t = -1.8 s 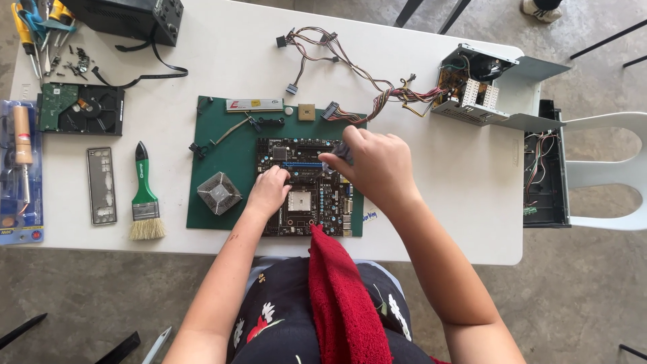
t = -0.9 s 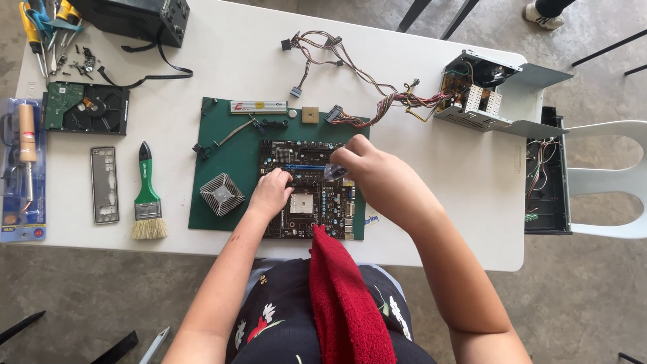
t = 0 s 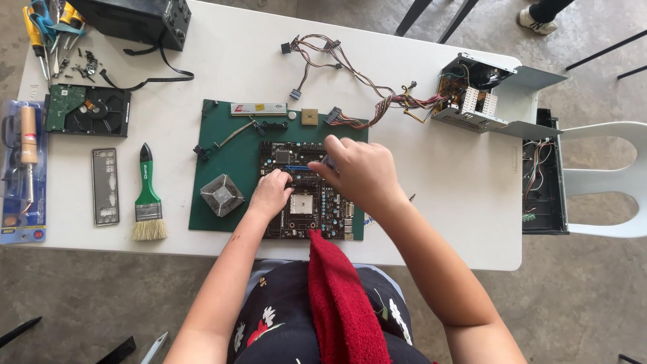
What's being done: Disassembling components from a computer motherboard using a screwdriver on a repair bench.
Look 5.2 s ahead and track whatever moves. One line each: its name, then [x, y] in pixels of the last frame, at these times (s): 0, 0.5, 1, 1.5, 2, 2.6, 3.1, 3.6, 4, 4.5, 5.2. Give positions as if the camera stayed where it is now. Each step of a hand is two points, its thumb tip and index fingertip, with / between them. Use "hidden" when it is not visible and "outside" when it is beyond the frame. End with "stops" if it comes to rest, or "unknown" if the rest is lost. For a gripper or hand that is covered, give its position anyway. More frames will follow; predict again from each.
screwdriver with clear dark handle: [329, 163] [336, 163] [332, 178] [328, 177] [333, 167] [328, 185] [324, 177] [327, 165] [372, 180] [370, 183] [373, 187]
right hand: [313, 167]/[334, 154] [314, 173]/[331, 138] [348, 190]/[336, 171] [328, 184]/[325, 165] [319, 170]/[338, 157] [338, 191]/[331, 183] [321, 180]/[323, 166] [316, 168]/[319, 143] [423, 181]/[441, 156] [410, 187]/[431, 161] [410, 191]/[434, 164]

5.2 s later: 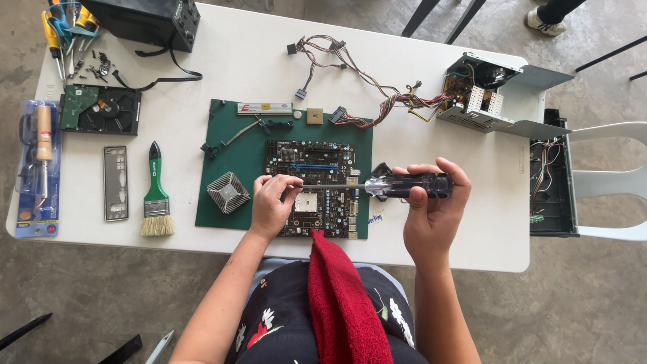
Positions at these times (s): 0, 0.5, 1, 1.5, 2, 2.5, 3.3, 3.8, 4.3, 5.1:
screwdriver with clear dark handle: [378, 186] [382, 184] [378, 186] [360, 172] [321, 164] [317, 161] [301, 154] [297, 164] [300, 163] [297, 153]
left hand: [302, 186]/[302, 184] [303, 187]/[303, 185] [300, 189]/[300, 187] [300, 183]/[301, 180] [295, 183]/[303, 180] [297, 185]/[301, 174] [309, 166]/[303, 142] [310, 170]/[302, 141] [303, 172]/[311, 148] [308, 174]/[301, 149]
right hand: [415, 189]/[439, 162] [429, 186]/[449, 160] [418, 190]/[434, 163] [381, 171]/[394, 152] [320, 163]/[327, 140] [301, 163]/[322, 145] [288, 164]/[303, 133] [315, 176]/[297, 152] [320, 170]/[312, 149] [288, 155]/[307, 146]

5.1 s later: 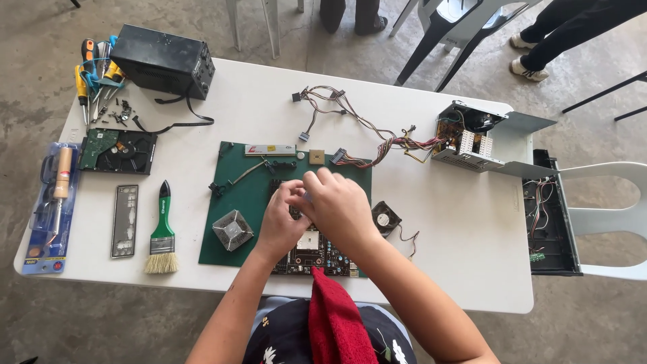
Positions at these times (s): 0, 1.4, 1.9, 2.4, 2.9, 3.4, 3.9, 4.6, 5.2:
screwdriver with clear dark handle: [301, 194] [298, 203] [303, 205] [300, 213] [300, 214] [312, 215] [312, 217] [226, 227] [175, 192]
left hand: [311, 213]/[305, 189] [305, 215]/[304, 201] [313, 223]/[307, 195] [314, 222]/[306, 201] [310, 232]/[302, 220] [299, 224]/[300, 219] [301, 227]/[301, 214] [238, 236]/[245, 225] [197, 222]/[183, 192]
right hand: [293, 197]/[311, 188] [285, 198]/[305, 196] [287, 208]/[309, 199] [308, 219]/[305, 202] [306, 229]/[306, 221] [294, 210]/[301, 209] [296, 212]/[304, 208] [196, 290]/[195, 295] [150, 252]/[138, 243]

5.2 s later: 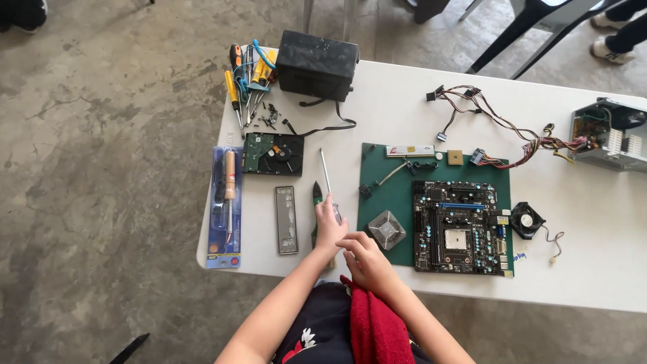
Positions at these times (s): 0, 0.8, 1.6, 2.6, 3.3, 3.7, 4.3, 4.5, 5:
black plastic cooler bracket: [424, 165] [424, 165] [424, 165] [441, 160] [493, 253] [480, 269] [448, 263] stops
left hand: [344, 220]/[330, 191] [417, 238]/[409, 249] [445, 201]/[445, 200] [432, 160]/[447, 160] [478, 244]/[500, 238] [466, 270]/[474, 249] [435, 262]/[441, 258] stops
right hand: [345, 252]/[336, 244] [423, 259]/[417, 260] [444, 275]/[444, 273] [462, 282]/[456, 279] [503, 259]/[506, 248] [485, 282]/[496, 267] [456, 267]/[460, 265] stops

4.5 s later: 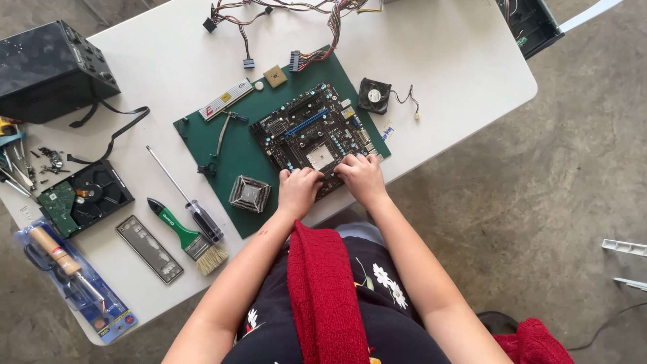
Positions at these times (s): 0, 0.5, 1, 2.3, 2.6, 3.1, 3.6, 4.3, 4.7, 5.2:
black plastic cooler bracket: [330, 177] [329, 178] [335, 170] [340, 167] [335, 173] [317, 178] [322, 177] [321, 174] [338, 164] [337, 162]
left hand: [322, 183]/[322, 177] [322, 183]/[320, 179] [322, 181]/[320, 174] [338, 172]/[332, 164] [337, 175]/[330, 166] [321, 171]/[317, 167] [327, 171]/[322, 166] [326, 167]/[321, 163] [337, 166]/[332, 162] [337, 170]/[334, 164]
right hand: [339, 175]/[340, 172] [339, 176]/[341, 172] [349, 175]/[342, 156] [379, 202]/[369, 192] [372, 196]/[364, 189] [392, 174]/[385, 172] [352, 179]/[350, 181] [350, 171]/[346, 176] [362, 174]/[355, 171] [390, 147]/[381, 140]

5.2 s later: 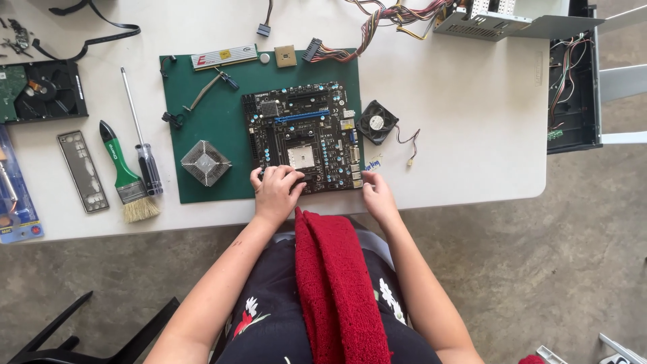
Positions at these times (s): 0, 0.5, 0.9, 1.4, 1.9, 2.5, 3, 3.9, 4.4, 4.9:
left hand: [302, 183]/[301, 177] [300, 189]/[299, 182] [301, 181]/[300, 175] [299, 187]/[299, 179] [301, 183]/[300, 175] [302, 184]/[301, 176] [304, 185]/[301, 174] [289, 186]/[286, 179] stops
right hand: [365, 184]/[362, 172] [347, 181]/[355, 171] [348, 180]/[355, 169] [344, 186]/[351, 177] [349, 178]/[356, 167] [348, 178]/[356, 166] [335, 181]/[336, 162] [316, 181]/[315, 176] stops

